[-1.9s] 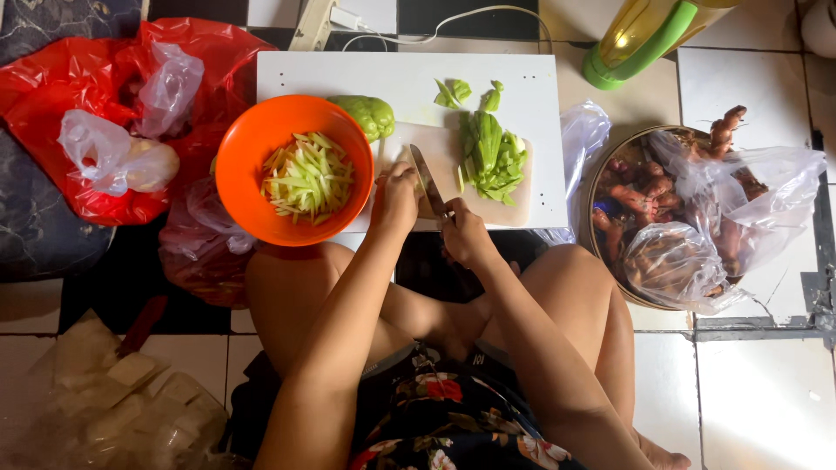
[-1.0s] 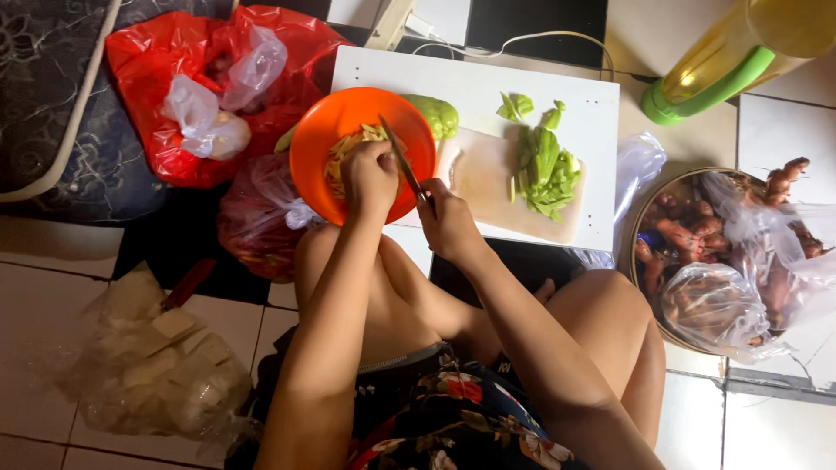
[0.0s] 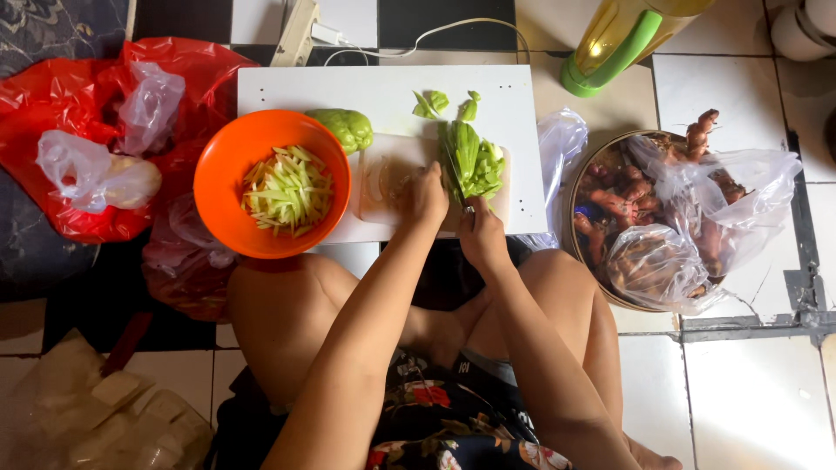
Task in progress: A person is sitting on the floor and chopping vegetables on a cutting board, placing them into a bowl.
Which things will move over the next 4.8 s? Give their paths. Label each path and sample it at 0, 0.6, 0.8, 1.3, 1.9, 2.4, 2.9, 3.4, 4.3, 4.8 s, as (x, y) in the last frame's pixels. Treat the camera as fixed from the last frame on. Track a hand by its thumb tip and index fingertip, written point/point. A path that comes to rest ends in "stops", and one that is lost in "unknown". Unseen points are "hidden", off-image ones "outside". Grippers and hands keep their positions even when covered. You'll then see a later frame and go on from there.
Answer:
kitchen knife: (453, 176) (446, 182) (448, 185) (441, 174) (312, 170) (464, 148) (481, 166) (480, 161) (416, 194) (431, 180)
cut wedge of green chayote: (465, 148) (465, 148) (465, 148) (465, 148) (465, 148) (456, 145) (456, 144) (455, 140) (394, 143) (405, 165)
left hand: (440, 188)/(438, 178) (444, 187)/(432, 174) (438, 187)/(432, 185) (442, 178)/(440, 174) (296, 168)/(293, 164) (445, 158)/(447, 144) (465, 157)/(446, 126) (466, 159)/(449, 124) (385, 152)/(382, 161) (389, 181)/(380, 179)
right hand: (469, 213)/(466, 202) (459, 216)/(456, 206) (459, 217)/(455, 206) (446, 209)/(444, 197) (344, 212)/(337, 198) (467, 190)/(464, 182) (489, 202)/(484, 194) (486, 200)/(482, 190) (430, 226)/(427, 218) (444, 218)/(439, 207)

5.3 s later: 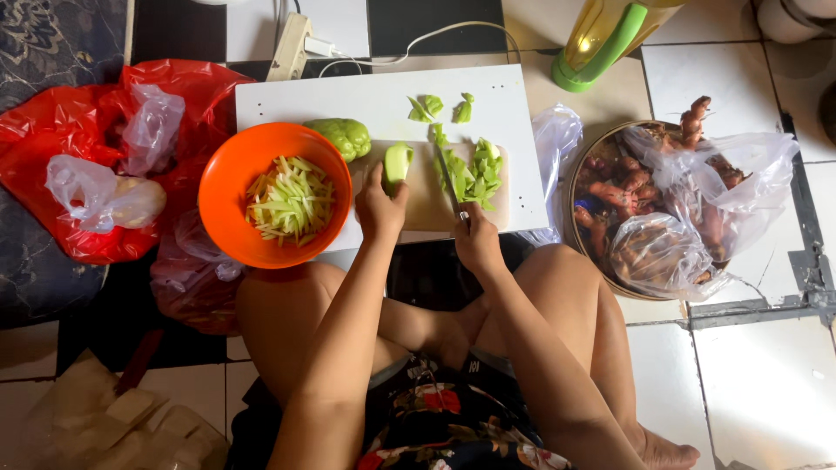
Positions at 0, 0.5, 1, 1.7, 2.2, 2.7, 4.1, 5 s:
kitchen knife: (448, 183) (431, 196) (417, 185) (432, 176) (430, 187) (448, 181) (432, 176) (434, 179)
cut wedge of green chayote: (396, 166) (399, 170) (400, 169) (403, 167) (399, 170) (418, 180) (424, 177) (423, 174)
left hand: (401, 184)/(381, 163) (405, 187)/(388, 163) (401, 184)/(384, 158) (403, 186)/(391, 157) (409, 214)/(413, 183) (410, 188)/(411, 172) (426, 181)/(414, 162) (422, 179)/(406, 162)
right hand: (461, 222)/(458, 210) (445, 218)/(440, 201) (440, 218)/(434, 203) (446, 211)/(443, 200) (451, 215)/(445, 208) (462, 217)/(460, 205) (448, 214)/(439, 192) (450, 217)/(441, 206)

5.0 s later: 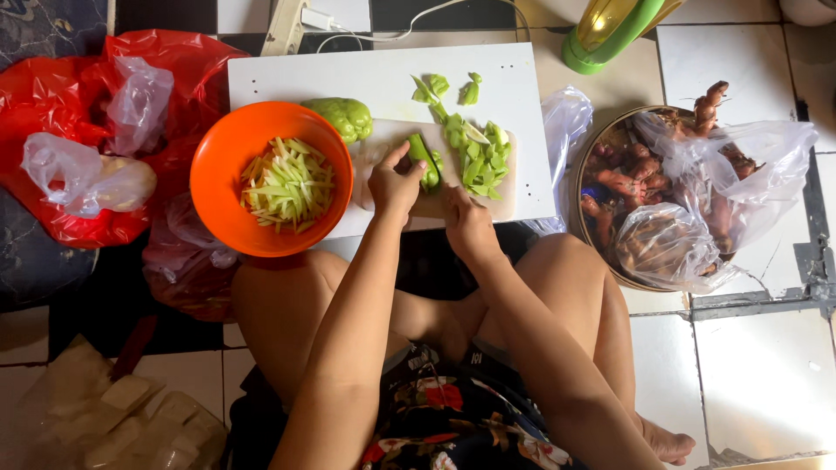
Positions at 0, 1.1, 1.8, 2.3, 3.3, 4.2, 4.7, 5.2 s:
left hand: (423, 165)/(406, 145) (422, 162)/(405, 143) (420, 163)/(406, 143) (422, 159)/(408, 140) (417, 164)/(397, 138) (426, 174)/(411, 132) (421, 180)/(412, 163) (423, 178)/(426, 162)
right hand: (451, 204)/(442, 193) (457, 208)/(444, 190) (453, 206)/(442, 195) (465, 197)/(456, 184) (466, 196)/(458, 187) (458, 201)/(450, 191) (461, 200)/(454, 184) (449, 200)/(443, 187)

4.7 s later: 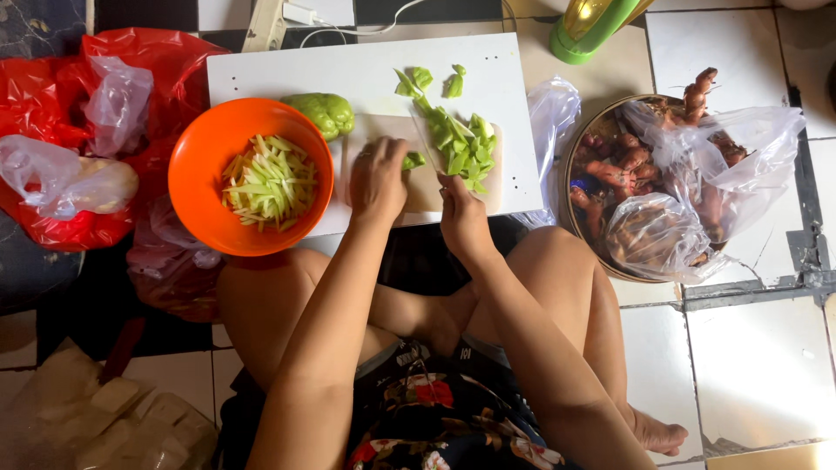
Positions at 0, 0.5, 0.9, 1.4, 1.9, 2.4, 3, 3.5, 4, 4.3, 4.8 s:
kitchen knife: (431, 153) (425, 154) (426, 154) (426, 159) (410, 145) (429, 159) (417, 161) (407, 156) (424, 147) (423, 153) (411, 162)
right hand: (447, 193)/(439, 177) (435, 193)/(429, 180) (453, 183)/(442, 174) (448, 192)/(441, 187) (429, 190)/(420, 176) (445, 188)/(435, 180) (437, 196)/(428, 183) (433, 201)/(421, 183) (451, 185)/(439, 174) (444, 192)/(435, 179) (435, 194)/(424, 182)

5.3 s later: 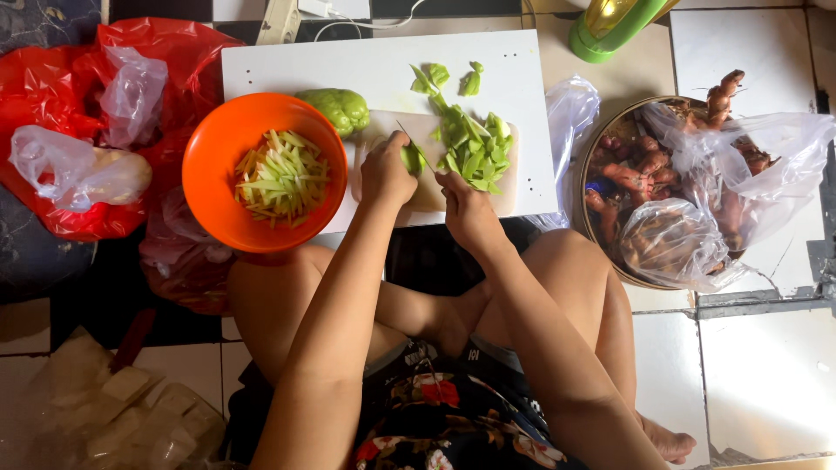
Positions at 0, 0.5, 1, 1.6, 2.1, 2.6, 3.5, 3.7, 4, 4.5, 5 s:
kitchen knife: (419, 154) (444, 156) (422, 160) (432, 172) (416, 164) (428, 170) (416, 168) (430, 170) (431, 169) (412, 165) (427, 159)
left hand: (411, 177)/(407, 146) (410, 167)/(391, 139) (411, 161)/(387, 137) (407, 158)/(385, 137) (403, 161)/(386, 134) (406, 163)/(387, 136) (406, 161)/(378, 138) (401, 163)/(375, 137) (383, 169)/(376, 143) (397, 166)/(391, 141) (403, 168)/(395, 147)
right hand: (448, 188)/(436, 176) (466, 193)/(454, 181) (449, 202)/(438, 188) (457, 201)/(446, 193) (448, 213)/(433, 197) (450, 211)/(437, 196) (445, 212)/(433, 197) (448, 199)/(438, 191) (461, 202)/(450, 195) (449, 213)/(434, 198) (447, 189)/(439, 178)

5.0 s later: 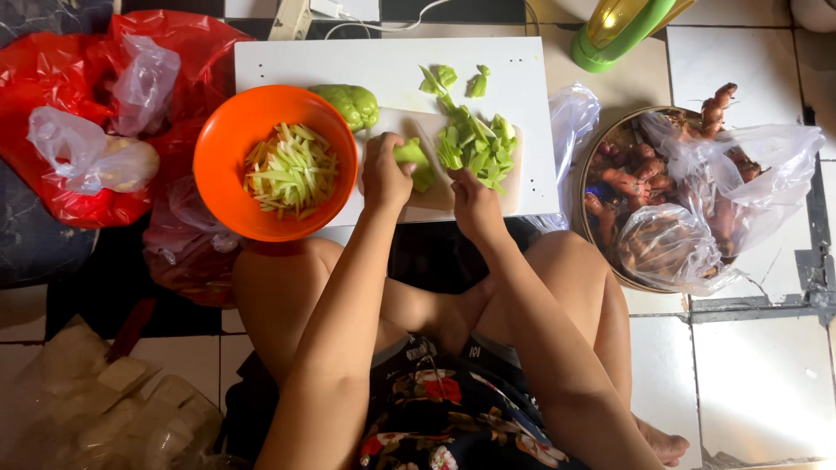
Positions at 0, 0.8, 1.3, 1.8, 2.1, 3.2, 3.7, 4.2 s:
kitchen knife: (434, 155) (421, 140) (430, 148) (436, 158) (433, 164) (435, 167) (460, 155) (444, 158)
left hand: (410, 164)/(402, 142) (407, 157)/(405, 132) (402, 158)/(402, 136) (400, 157)/(400, 134) (399, 157)/(399, 135) (404, 158)/(400, 137) (402, 162)/(385, 159) (393, 153)/(384, 163)
right hand: (453, 185)/(444, 174) (448, 184)/(437, 170) (453, 188)/(444, 175) (453, 193)/(445, 182) (449, 190)/(440, 180) (455, 200)/(444, 189) (475, 187)/(464, 176) (460, 193)/(453, 177)

